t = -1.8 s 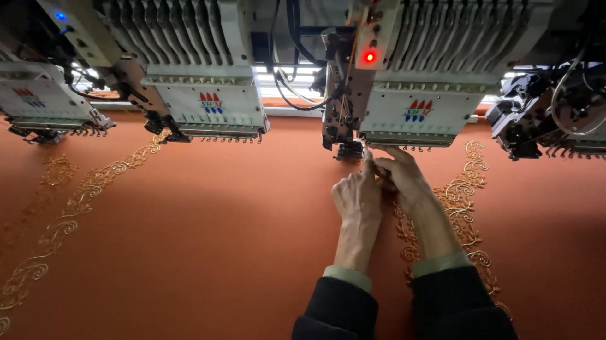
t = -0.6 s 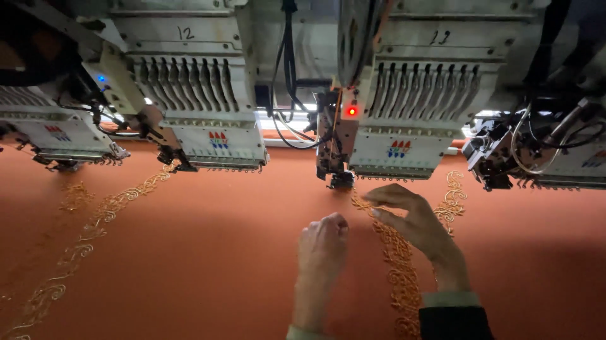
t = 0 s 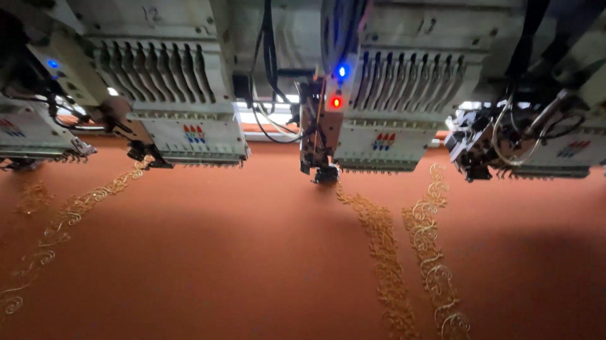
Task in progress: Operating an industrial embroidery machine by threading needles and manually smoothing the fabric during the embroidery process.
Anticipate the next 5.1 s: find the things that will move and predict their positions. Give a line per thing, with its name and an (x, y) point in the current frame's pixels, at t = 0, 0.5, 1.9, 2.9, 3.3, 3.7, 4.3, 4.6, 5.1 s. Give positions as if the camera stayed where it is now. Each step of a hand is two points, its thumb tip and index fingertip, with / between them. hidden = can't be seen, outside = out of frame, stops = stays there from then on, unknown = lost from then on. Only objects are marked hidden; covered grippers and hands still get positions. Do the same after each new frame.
thin orange embroidery thread: (339, 179) (339, 179) (346, 180) (345, 177) (340, 168) (340, 168) (334, 197) (335, 201) (343, 184)
left hand: (239, 249)/(275, 251) (149, 162)/(159, 119) (312, 216)/(323, 220) (329, 211)/(328, 204) (335, 176)/(337, 167) (334, 172)/(339, 167) (259, 188)/(259, 191) (292, 187)/(299, 216) (258, 182)/(260, 172)
right hand: (398, 214)/(398, 216) (464, 204)/(464, 207) (348, 183)/(351, 182) (349, 181)/(352, 177) (346, 175)/(349, 171) (347, 175)/(350, 172) (339, 197)/(339, 196) (336, 205)/(339, 203) (351, 195)/(347, 186)

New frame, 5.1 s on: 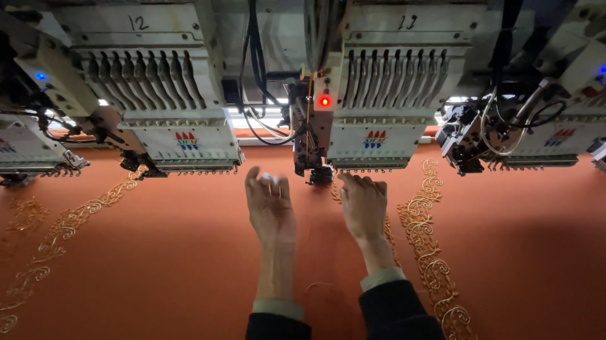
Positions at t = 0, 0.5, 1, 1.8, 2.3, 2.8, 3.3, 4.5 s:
thin orange embroidery thread: (336, 179) (333, 185) (339, 186) (346, 165) (345, 168) hidden hidden hidden
left hand: (253, 180)/(255, 171) (322, 199)/(339, 201) (349, 233)/(356, 235) (346, 160)/(348, 159) (340, 159)/(343, 169) (339, 277)/(331, 247) (297, 298)/(289, 265) outside
right hand: (344, 189)/(340, 181) (333, 192)/(336, 186) (352, 191)/(344, 185) (357, 168)/(347, 175) (353, 173)/(354, 197) (360, 200)/(360, 207) (352, 256)/(327, 260) outside

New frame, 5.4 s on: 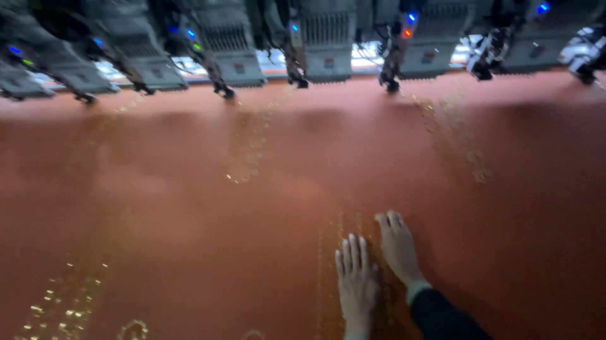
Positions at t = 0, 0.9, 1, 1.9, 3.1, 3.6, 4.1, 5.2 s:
left hand: (374, 266)/(362, 240) (374, 307)/(371, 276) (360, 337)/(361, 302) outside unknown
right hand: (388, 232)/(378, 218) (374, 295)/(374, 286) outside/(374, 323) outside unknown

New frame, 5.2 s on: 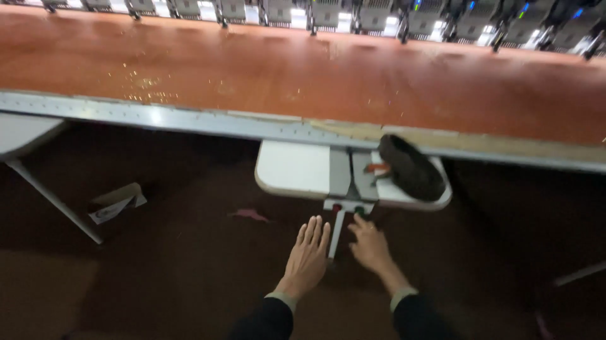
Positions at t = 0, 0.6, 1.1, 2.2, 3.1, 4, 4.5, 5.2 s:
left hand: (329, 255)/(328, 224) (321, 183)/(313, 134) (262, 132)/(250, 88) (214, 76)/(212, 47) (211, 57)/(211, 36) (219, 60)/(210, 40) (209, 102)/(210, 92) (231, 119)/(237, 115)
right hand: (352, 246)/(349, 226) (347, 158)/(360, 130) (304, 127)/(323, 109) (265, 92)/(272, 72) (264, 57)/(275, 50) (264, 61)/(275, 53) (262, 82)/(273, 81) (244, 121)/(251, 114)

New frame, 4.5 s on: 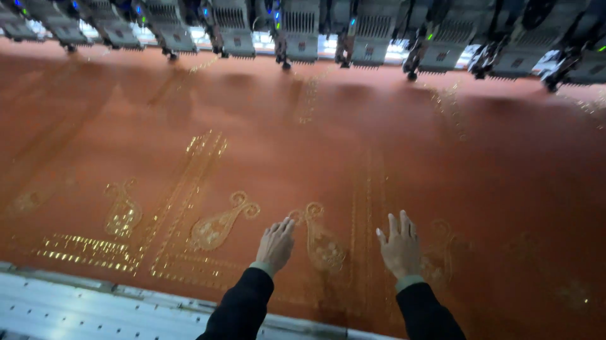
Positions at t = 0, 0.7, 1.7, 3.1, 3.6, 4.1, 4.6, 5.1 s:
left hand: (293, 241)/(293, 222) (325, 265)/(331, 257) (327, 266)/(329, 266) (327, 266)/(325, 269) (319, 267)/(322, 268) (328, 268)/(324, 265) (322, 276)/(323, 277) (315, 282)/(315, 285)
right hand: (379, 230)/(392, 218) (343, 268)/(349, 251) (346, 281)/(347, 264) (337, 272)/(341, 270) (338, 267)/(338, 267) (345, 268)/(346, 265) (353, 263)/(354, 267) (336, 270)/(335, 259)

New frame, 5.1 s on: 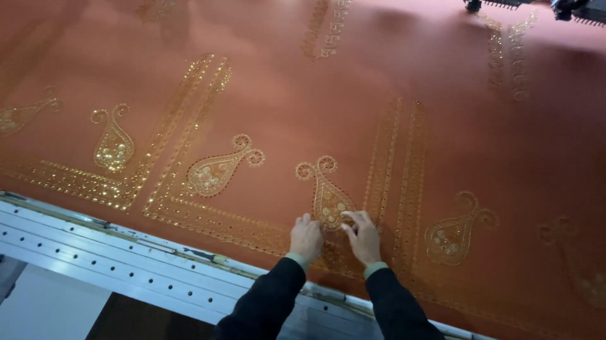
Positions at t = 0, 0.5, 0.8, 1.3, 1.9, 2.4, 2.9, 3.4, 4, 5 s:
left hand: (318, 233)/(317, 237) (323, 257)/(328, 265) (329, 228)/(327, 227) (327, 224)/(325, 227) (329, 223)/(322, 219) (321, 227)/(318, 219) (300, 214)/(304, 212) (346, 229)/(338, 223) (333, 208)/(335, 212) (344, 222)/(350, 213)
right hand: (342, 225)/(342, 213) (341, 262)/(333, 262) (360, 234)/(359, 225) (355, 234)/(357, 222) (351, 233)/(354, 224) (350, 233)/(352, 221) (352, 232)/(352, 222) (358, 228)/(360, 217) (360, 229)/(360, 219) (358, 231)/(357, 221)

